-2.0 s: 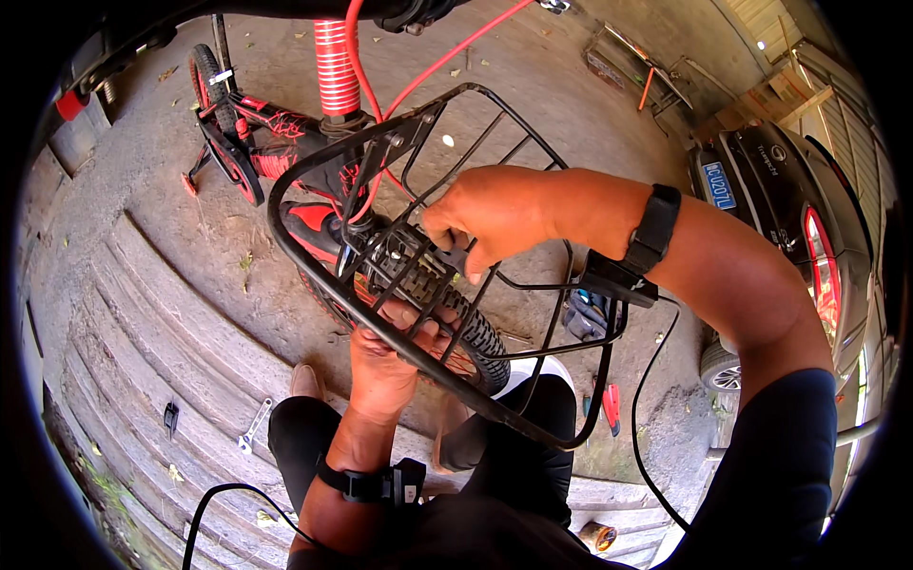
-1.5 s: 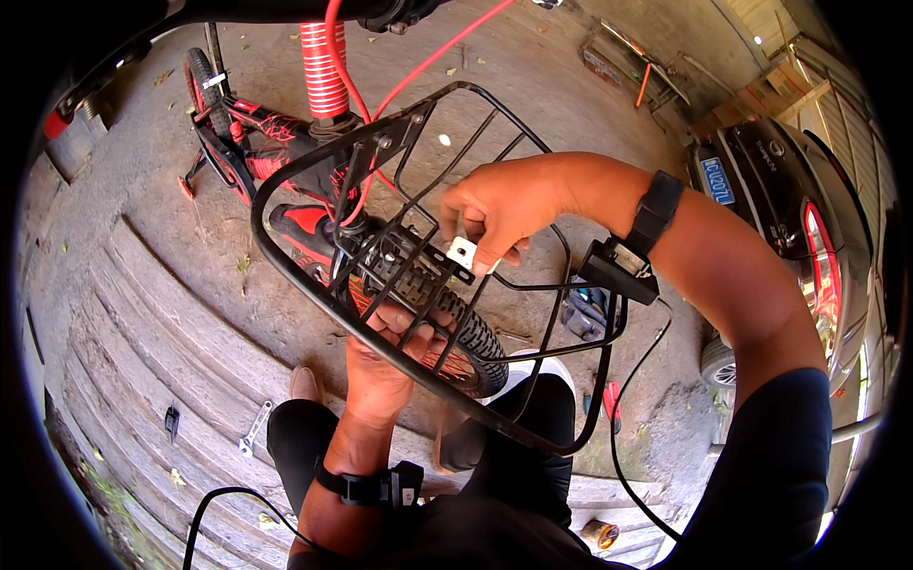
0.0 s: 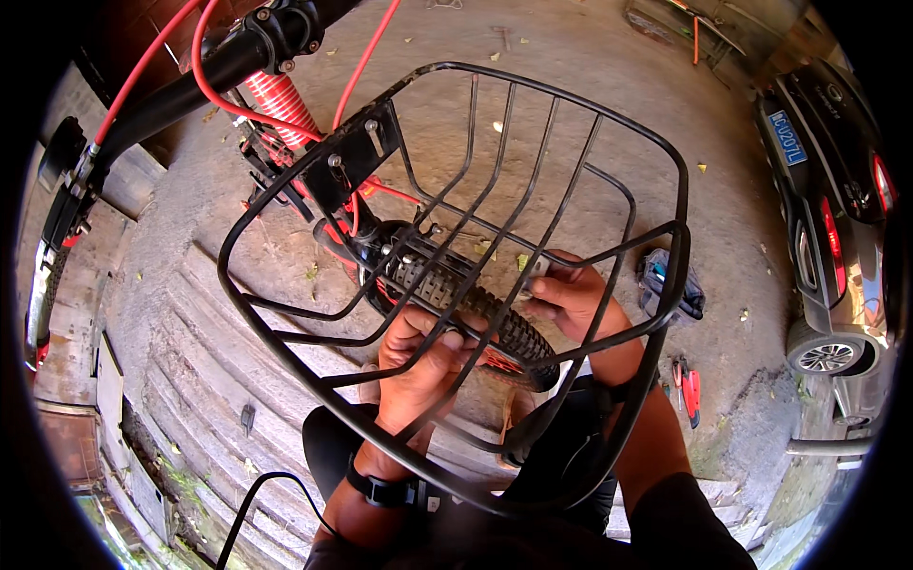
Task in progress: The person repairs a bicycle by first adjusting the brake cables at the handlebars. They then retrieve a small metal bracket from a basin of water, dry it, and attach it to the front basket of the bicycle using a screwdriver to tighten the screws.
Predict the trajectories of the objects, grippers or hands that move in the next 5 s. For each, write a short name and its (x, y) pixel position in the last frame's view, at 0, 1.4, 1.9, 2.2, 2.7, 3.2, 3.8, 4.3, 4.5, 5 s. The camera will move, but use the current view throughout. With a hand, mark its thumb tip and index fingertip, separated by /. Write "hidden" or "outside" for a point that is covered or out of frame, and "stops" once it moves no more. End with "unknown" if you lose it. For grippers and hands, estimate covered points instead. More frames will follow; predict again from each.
small silver metal bracket: (532, 276) (507, 267) (498, 266) (484, 265) (476, 258) (489, 249) (494, 248) (434, 246) (438, 248) (435, 260)
black wire bicycle basket: (471, 278) (466, 263) (466, 263) (466, 263) (466, 263) (466, 263) (466, 263) (457, 260) stops
left hand: (453, 342)/(443, 337) (401, 359)/(396, 349) (348, 331)/(351, 330) (207, 343)/(211, 342) (471, 270)/(447, 250) (477, 269)/(443, 248) (487, 262)/(447, 247) (410, 245)/(388, 231) (412, 247)/(391, 235) (411, 254)/(395, 240)
right hand: (535, 284)/(531, 264) (508, 269)/(488, 249) (507, 264)/(488, 244) (496, 264)/(477, 245) (490, 259)/(481, 241) (492, 258)/(485, 253) (501, 247)/(481, 242) (491, 238)/(465, 242) stops

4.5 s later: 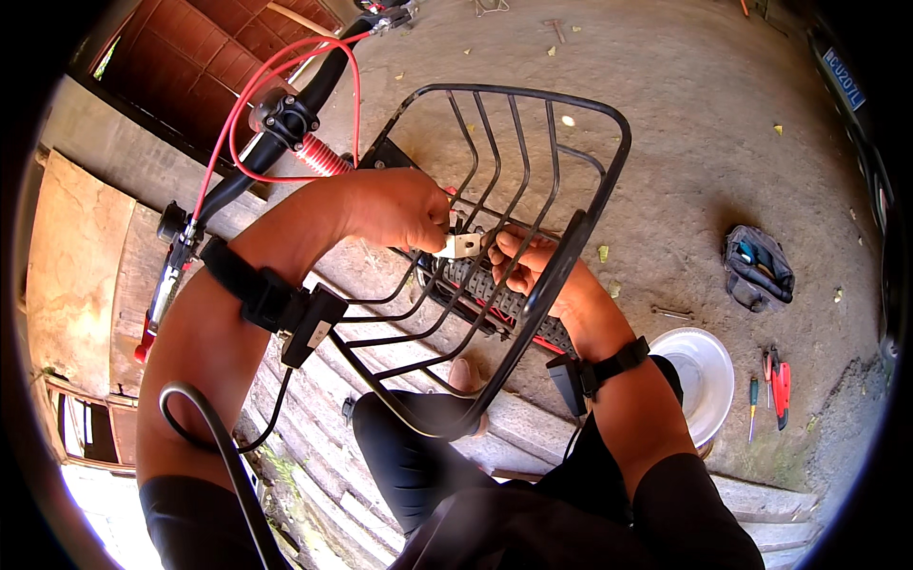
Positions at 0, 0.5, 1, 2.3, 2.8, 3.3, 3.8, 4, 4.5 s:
left hand: (433, 248)/(422, 240) (432, 253)/(427, 244) (442, 243)/(437, 238) (437, 241)/(407, 235) (442, 239)/(418, 239) (449, 238)/(434, 238) (450, 238)/(442, 236) (448, 238)/(439, 234) (453, 234)/(447, 227)

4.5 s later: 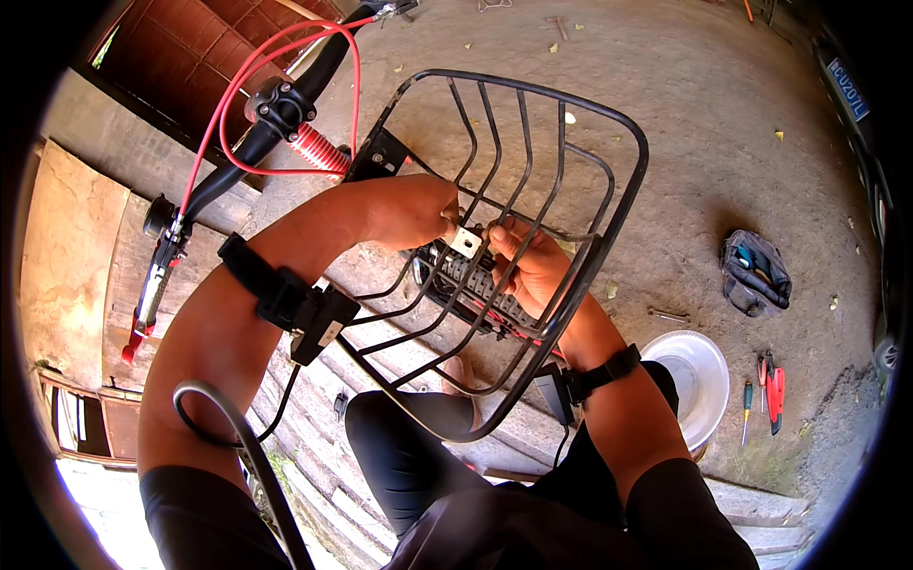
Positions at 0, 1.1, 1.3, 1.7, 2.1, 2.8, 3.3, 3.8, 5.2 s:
small silver metal bracket: (464, 241) (472, 237) (472, 237) (467, 238) (473, 234) (477, 235) (476, 237) (480, 235) (445, 245)
black wire bicycle basket: (485, 249) (493, 247) (494, 246) (493, 246) (491, 243) (497, 236) (497, 238) (498, 238) (503, 222)
left hand: (449, 231)/(443, 223) (457, 229)/(453, 215) (454, 231)/(455, 215) (448, 215)/(442, 210) (291, 307)/(301, 309) (472, 255)/(470, 261) (462, 246)/(463, 259) (473, 246)/(472, 256) (479, 245)/(468, 258)
right hand: (498, 228)/(498, 243) (476, 223)/(479, 231) (477, 224)/(482, 232) (482, 222)/(482, 234) (496, 216)/(490, 232) (505, 214)/(507, 241) (507, 220)/(525, 242) (513, 220)/(524, 244) (472, 230)/(466, 209)

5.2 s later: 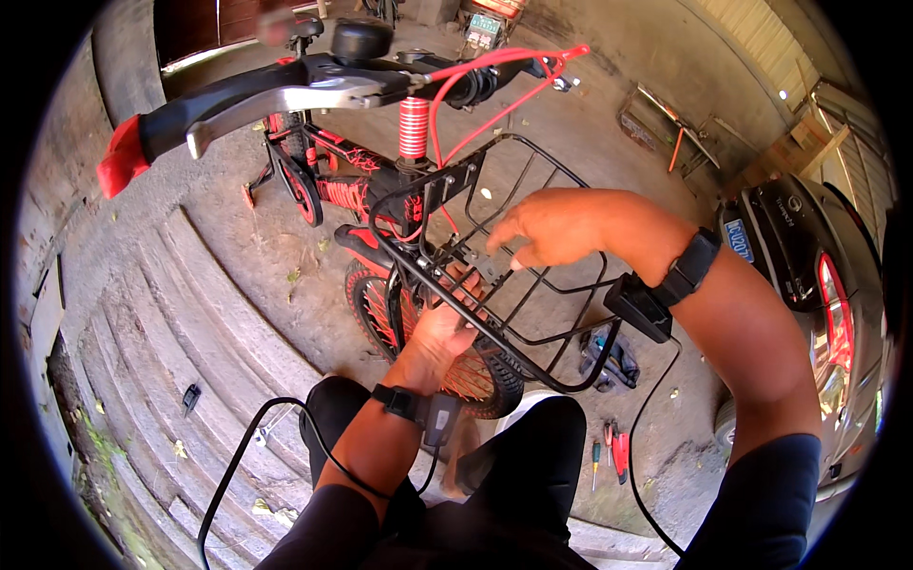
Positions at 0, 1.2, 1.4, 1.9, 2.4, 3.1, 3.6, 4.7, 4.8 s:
small silver metal bracket: (494, 265) (475, 265) stops
flat black slotted metal strip: hidden hidden hidden hidden hidden hidden (456, 326) (472, 335) (474, 336)
left hand: (477, 274)/(461, 282) (474, 274)/(464, 282) (477, 274)/(466, 285) (472, 276)/(461, 288) (475, 279)/(463, 288) (441, 291)/(442, 302) (440, 309)/(447, 322) (446, 308)/(454, 322) (443, 313)/(454, 324)
right hand: (522, 262)/(505, 244) (638, 257)/(634, 247) (621, 274)/(617, 263) (571, 308)/(568, 290) (604, 362)/(603, 324) (620, 343)/(615, 309) (625, 342)/(616, 312) (582, 360)/(582, 334) (580, 365)/(580, 333)

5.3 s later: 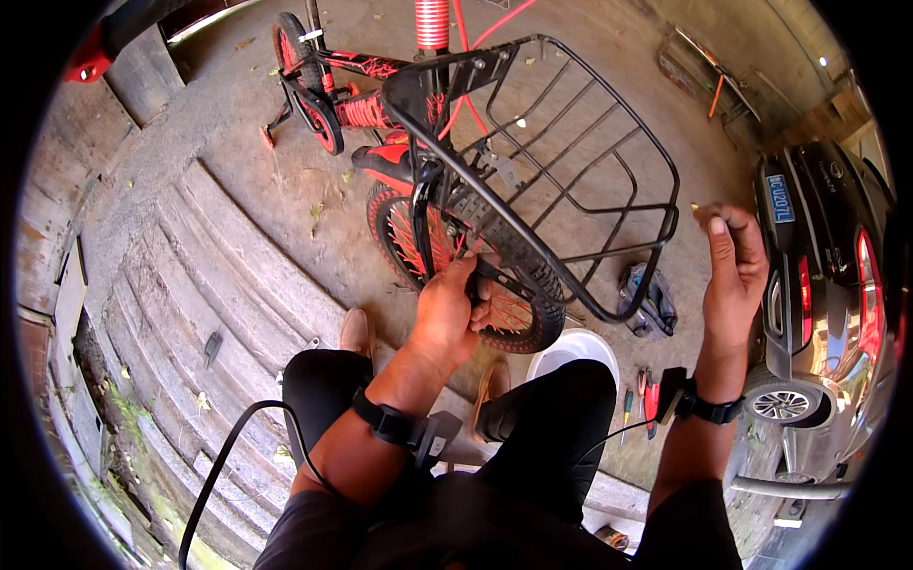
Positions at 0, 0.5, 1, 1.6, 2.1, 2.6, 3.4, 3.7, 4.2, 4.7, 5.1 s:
flat black slotted metal strip: (502, 278) (508, 348) (500, 320) (504, 282) (482, 253) (497, 233) hidden hidden hidden hidden hidden
black wire bicycle basket: (539, 178) (539, 178) (539, 178) (539, 178) (539, 178) (539, 178) (532, 172) (528, 169) (531, 173) (527, 170) (523, 170)
left hand: (468, 257)/(490, 262) (473, 322)/(496, 325) (428, 364)/(425, 342) (448, 321)/(459, 309) (473, 265)/(483, 261) (479, 224)/(485, 220) (490, 181)/(497, 171) (490, 177)/(493, 176) (495, 176)/(496, 170) stops
right hand: (697, 229)/(698, 220) (542, 355)/(529, 356) (526, 350)/(519, 345) (529, 315)/(522, 307) (513, 282)/(504, 276) (521, 242)/(507, 243) (535, 186)/(525, 191) (539, 185)/(528, 187) (550, 190)/(535, 186) (547, 184)/(530, 177) (545, 180)/(529, 180)

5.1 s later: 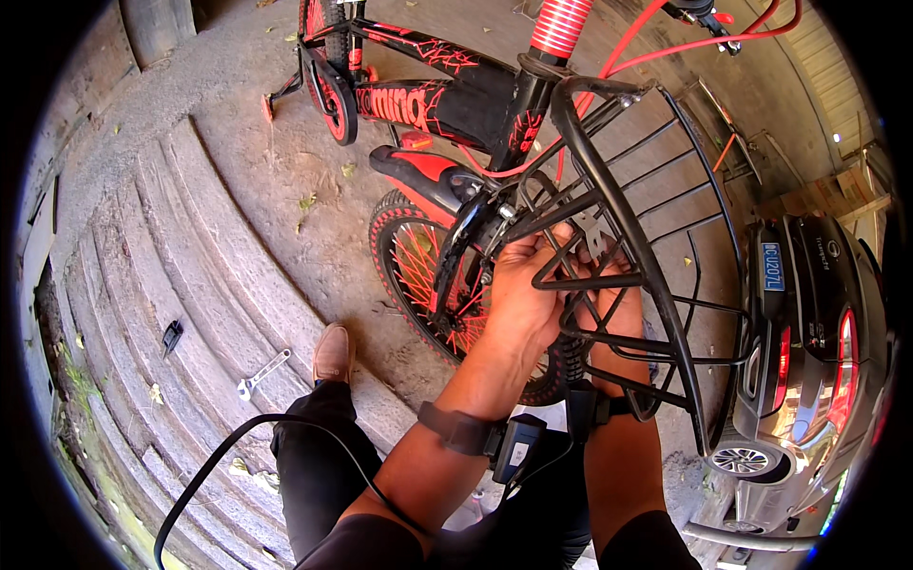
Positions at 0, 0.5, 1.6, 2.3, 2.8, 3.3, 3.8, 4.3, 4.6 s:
left hand: (565, 223)/(568, 225) (566, 221)/(571, 228) (569, 227)/(568, 226) (567, 225)/(568, 226) (567, 228)/(572, 228) (575, 233)/(579, 231) stops
right hand: (612, 246)/(594, 241) (614, 233)/(596, 240) (702, 420)/(690, 421) (610, 211)/(595, 187) (614, 215)/(600, 200) (608, 219)/(609, 206) (603, 218)/(595, 206) (599, 216)/(608, 205) (602, 212)/(610, 201)

